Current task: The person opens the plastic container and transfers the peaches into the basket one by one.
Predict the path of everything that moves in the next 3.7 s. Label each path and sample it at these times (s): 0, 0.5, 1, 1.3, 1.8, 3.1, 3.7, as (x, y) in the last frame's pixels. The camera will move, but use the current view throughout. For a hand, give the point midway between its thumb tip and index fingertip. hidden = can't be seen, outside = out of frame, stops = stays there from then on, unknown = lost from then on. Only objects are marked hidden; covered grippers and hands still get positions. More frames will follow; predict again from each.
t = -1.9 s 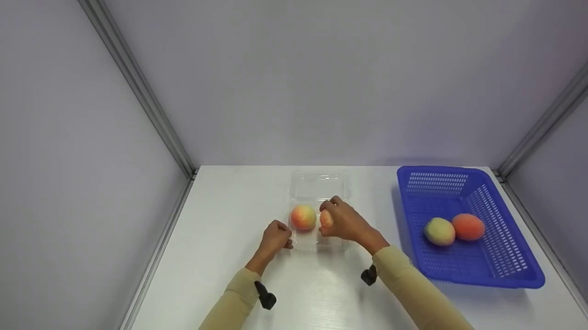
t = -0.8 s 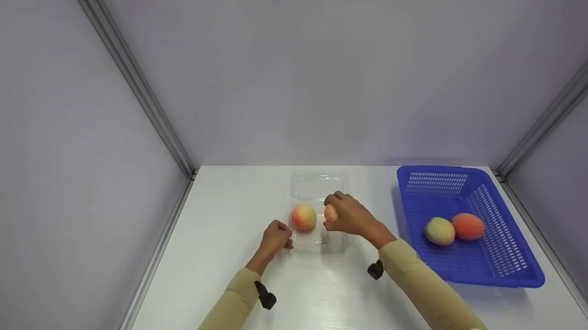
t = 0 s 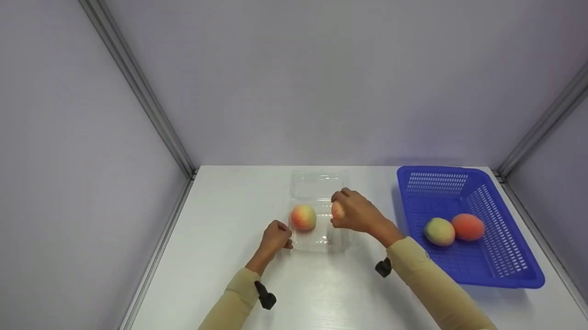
yellow-red peach: (342, 211) (348, 208) (355, 206) (360, 204) (366, 201) (390, 199) (398, 197)
right hand: (332, 210) (338, 208) (346, 205) (350, 203) (356, 200) (380, 197) (388, 195)

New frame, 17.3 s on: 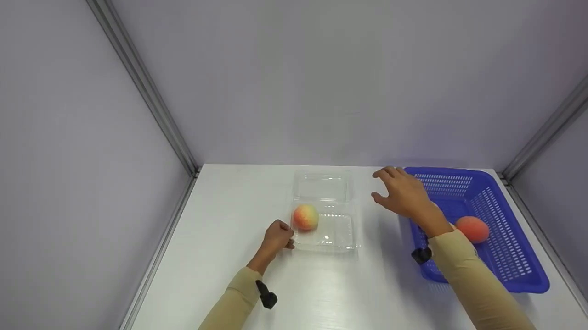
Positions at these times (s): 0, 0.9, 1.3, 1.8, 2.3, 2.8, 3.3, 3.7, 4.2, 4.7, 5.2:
right hand: (373, 184) (359, 185) (351, 185) (344, 186) (335, 187) (331, 189) (326, 191) (322, 193) (320, 194) (317, 196) (313, 199)

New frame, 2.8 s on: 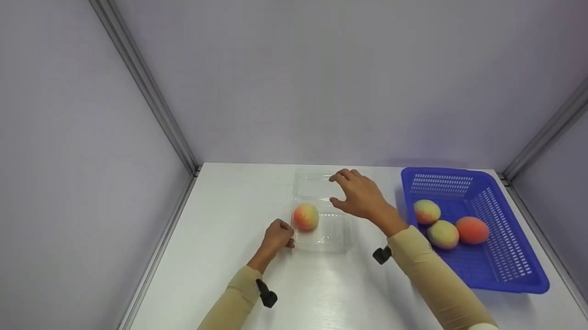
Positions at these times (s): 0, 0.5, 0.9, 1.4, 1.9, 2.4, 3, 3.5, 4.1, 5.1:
right hand: (331, 189) (327, 190) (323, 192) (320, 194) (318, 196) (314, 198) (311, 202) (307, 205) (304, 208) (302, 213)

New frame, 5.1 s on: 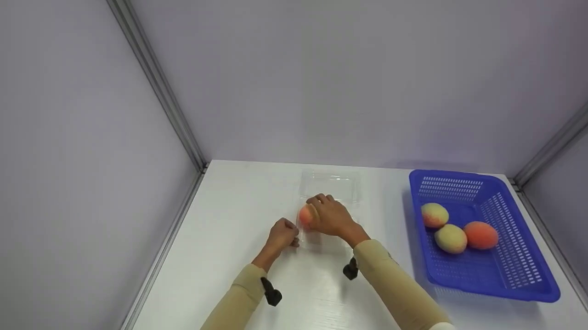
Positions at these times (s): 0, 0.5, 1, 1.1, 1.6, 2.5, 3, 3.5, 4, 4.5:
yellow-red peach: (311, 217) (310, 218) (311, 220) (311, 221) (311, 227) (312, 229) (312, 229) (313, 228) (313, 226) (314, 222)
right hand: (308, 212) (307, 215) (307, 216) (307, 217) (305, 223) (304, 226) (304, 226) (305, 225) (307, 224) (308, 221)

